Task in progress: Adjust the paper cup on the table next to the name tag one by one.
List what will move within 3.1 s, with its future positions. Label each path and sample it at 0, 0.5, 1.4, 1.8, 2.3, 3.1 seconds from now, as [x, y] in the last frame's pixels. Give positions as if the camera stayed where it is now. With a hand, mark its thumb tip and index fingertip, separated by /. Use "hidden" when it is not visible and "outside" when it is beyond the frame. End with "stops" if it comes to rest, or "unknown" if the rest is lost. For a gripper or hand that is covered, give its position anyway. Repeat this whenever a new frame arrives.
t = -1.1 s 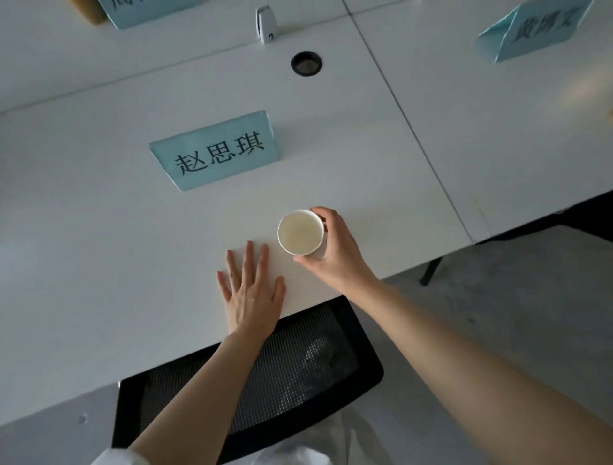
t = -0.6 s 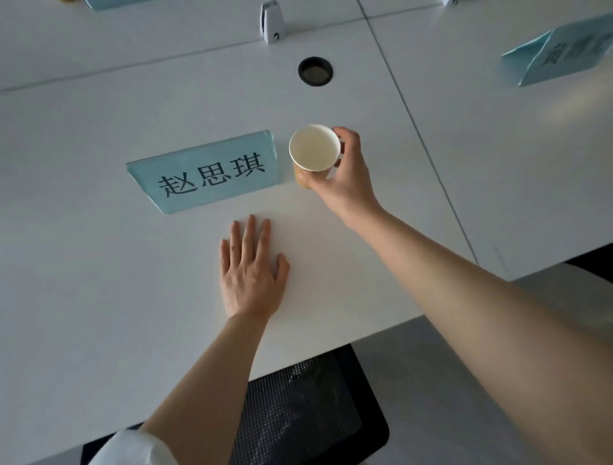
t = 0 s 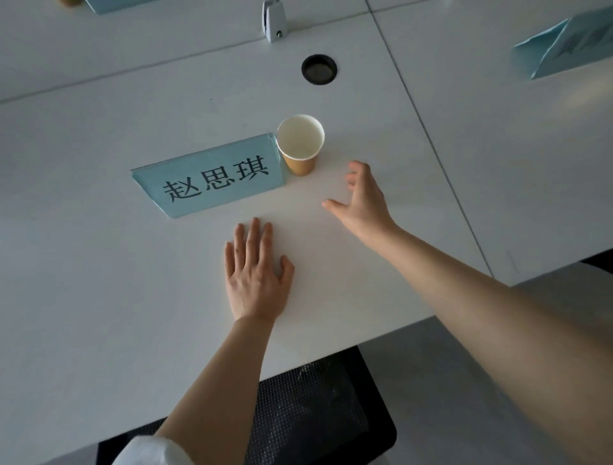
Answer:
left hand: [280, 258]/[263, 228] [374, 287]/[366, 254] outside outside outside outside/[590, 99]
right hand: [325, 201]/[350, 166] [479, 298]/[482, 280] outside outside outside outside

